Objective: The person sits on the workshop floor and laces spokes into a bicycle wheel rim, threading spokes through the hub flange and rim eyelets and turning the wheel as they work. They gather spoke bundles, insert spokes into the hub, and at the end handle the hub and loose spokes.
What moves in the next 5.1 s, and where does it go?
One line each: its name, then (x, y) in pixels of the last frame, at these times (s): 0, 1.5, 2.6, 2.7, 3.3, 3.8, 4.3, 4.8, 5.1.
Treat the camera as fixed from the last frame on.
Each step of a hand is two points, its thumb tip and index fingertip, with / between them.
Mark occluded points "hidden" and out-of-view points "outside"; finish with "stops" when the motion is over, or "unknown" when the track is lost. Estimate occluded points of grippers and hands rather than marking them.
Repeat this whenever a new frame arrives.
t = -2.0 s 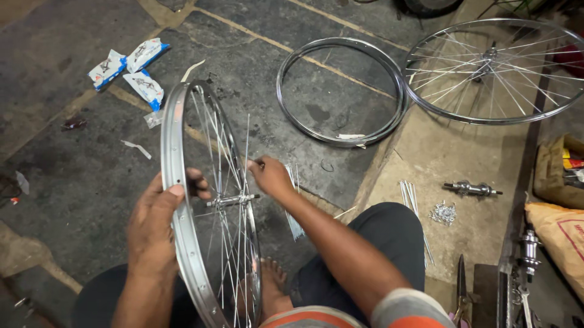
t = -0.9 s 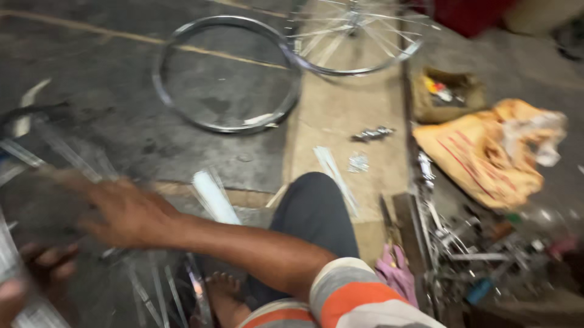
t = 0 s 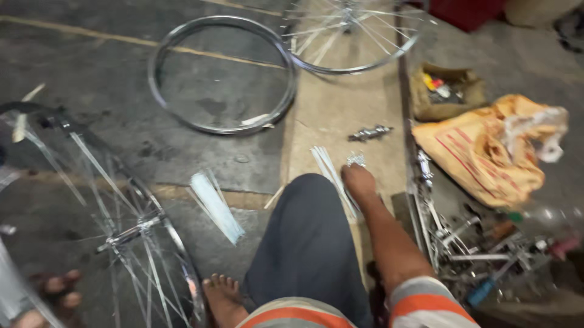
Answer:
partly laced silver bicycle wheel: (105, 239) (87, 280) (81, 282) (74, 285) (73, 280) (80, 270) (113, 248) (96, 263) (105, 259)
left hand: (93, 266)/(100, 255) (125, 259)/(107, 239) (111, 244)/(125, 220) (89, 253)/(101, 223) (86, 248)/(104, 215) (93, 236)/(112, 212) (61, 272)/(76, 239) (27, 312)/(46, 304) outside
right hand: (345, 174)/(345, 175) (76, 278)/(64, 272) (62, 285)/(50, 273) (48, 298)/(22, 287) (42, 289)/(19, 282) (41, 294)/(24, 286) (159, 211)/(161, 203) (170, 229)/(158, 222) (169, 232)/(154, 225)

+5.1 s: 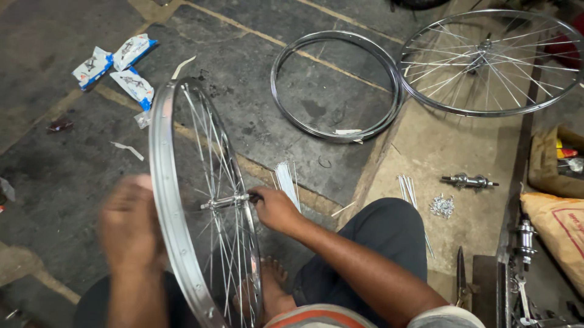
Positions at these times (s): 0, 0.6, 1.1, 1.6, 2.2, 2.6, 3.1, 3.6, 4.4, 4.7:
partly laced silver bicycle wheel: (210, 202) (211, 212) (219, 210) (223, 209) (235, 200) (248, 196) (252, 199) (259, 210) (253, 210) (254, 216)
left hand: (148, 182)/(159, 185) (156, 151)/(177, 142) (185, 209)/(195, 189) (196, 208)/(204, 182) (195, 202)/(197, 174) (215, 204)/(211, 175) (256, 217)/(247, 195) (285, 215)/(278, 193) (270, 209)/(268, 187) (264, 202)/(269, 189)
right hand: (260, 200)/(250, 191) (253, 191)/(252, 195) (227, 179)/(225, 165) (225, 162)/(225, 150) (345, 174)/(344, 157) (430, 210)/(432, 206) (418, 171)/(421, 165) (270, 204)/(272, 193) (268, 214)/(260, 202) (255, 219)/(256, 212)

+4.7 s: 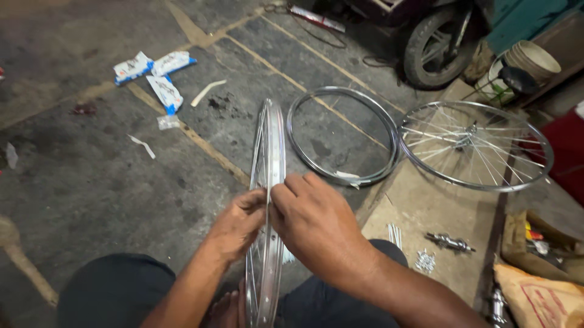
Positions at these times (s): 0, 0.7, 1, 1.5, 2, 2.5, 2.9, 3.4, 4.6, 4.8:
partly laced silver bicycle wheel: (266, 217) (264, 210) (264, 208) (266, 207) (266, 204) (213, 195) (214, 212) (231, 198) (276, 213) (270, 214)
left hand: (272, 211)/(278, 201) (272, 199)/(285, 191) (269, 198)/(284, 188) (266, 196)/(280, 188) (221, 155)/(228, 157) (201, 162)/(215, 160) (234, 267)/(261, 258) (202, 224)/(214, 200) (287, 213)/(286, 197) (286, 213)/(284, 193)
right hand: (276, 213)/(280, 206) (273, 210)/(279, 205) (273, 207)/(279, 198) (272, 207)/(279, 199) (255, 218)/(259, 200) (318, 225)/(324, 215) (418, 279)/(418, 273) (420, 266)/(420, 267) (293, 195)/(295, 186) (286, 196)/(289, 189)

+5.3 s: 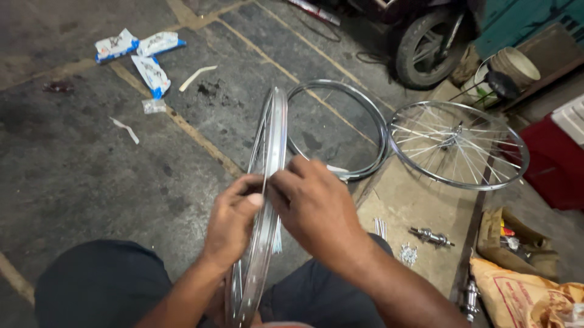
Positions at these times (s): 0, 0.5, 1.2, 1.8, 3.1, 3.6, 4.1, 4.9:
partly laced silver bicycle wheel: (261, 206) (260, 203) (261, 201) (259, 199) (236, 193) (242, 193) (240, 183) (260, 187)
left hand: (259, 199)/(269, 183) (259, 185)/(274, 179) (257, 189)/(272, 182) (252, 191)/(262, 179) (235, 208)/(233, 185) (232, 262)/(225, 236) (203, 160)/(219, 155) (243, 190)/(246, 172)
right hand: (273, 195)/(277, 189) (266, 199)/(270, 188) (263, 199)/(271, 187) (258, 199)/(266, 187) (234, 172)/(231, 163) (241, 168)/(244, 156) (305, 218)/(309, 204) (402, 237)/(403, 234)

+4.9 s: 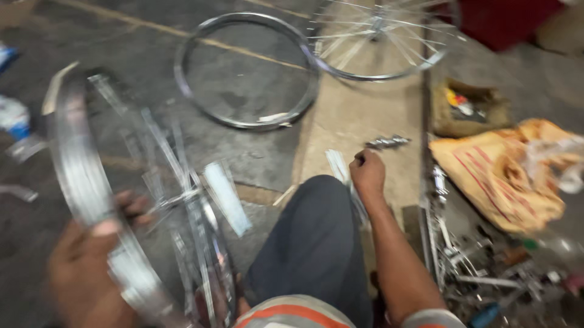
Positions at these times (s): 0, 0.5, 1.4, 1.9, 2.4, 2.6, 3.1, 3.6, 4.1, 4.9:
partly laced silver bicycle wheel: (146, 208) (155, 223) (162, 220) (158, 222) (158, 221) (158, 222) (160, 212) (146, 211) stops
left hand: (118, 226)/(117, 200) (177, 222)/(164, 194) (153, 208)/(159, 187) (153, 203)/(161, 181) (155, 198)/(169, 180) (155, 204)/(164, 178) (138, 208)/(156, 194) (114, 226)/(97, 203) (132, 231)/(121, 207) (85, 193)/(105, 174)
right hand: (355, 159)/(355, 155) (148, 211)/(145, 198) (156, 253)/(145, 234) (135, 234)/(125, 218) (141, 237)/(136, 222) (142, 239)/(136, 222) (189, 156)/(193, 146) (162, 165)/(167, 158) (141, 173)/(138, 161) (181, 225)/(170, 191)

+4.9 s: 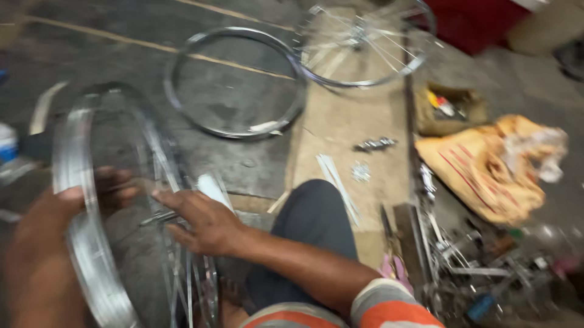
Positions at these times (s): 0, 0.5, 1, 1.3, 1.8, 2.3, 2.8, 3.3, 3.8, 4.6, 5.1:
partly laced silver bicycle wheel: (139, 219) (152, 205) (152, 212) (172, 214) (158, 228) (155, 233) (154, 229) (148, 228) (149, 224) (134, 223) (124, 236)
left hand: (83, 201)/(102, 183) (91, 196)/(108, 184) (139, 246)/(144, 221) (178, 214)/(173, 194) (181, 223)/(164, 197) (151, 222)/(150, 199) (157, 191)/(170, 177) (151, 203)/(166, 179) (151, 197)/(168, 176) (98, 217)/(82, 200) (83, 264)/(69, 228)
right hand: (176, 231)/(165, 197) (346, 178)/(344, 174) (329, 154)/(329, 148) (218, 192)/(213, 174) (149, 214)/(151, 205) (149, 238)/(132, 224) (131, 233)/(116, 218) (147, 226)/(139, 216) (140, 229)/(134, 218) (184, 211)/(178, 196) (151, 185)/(152, 179)

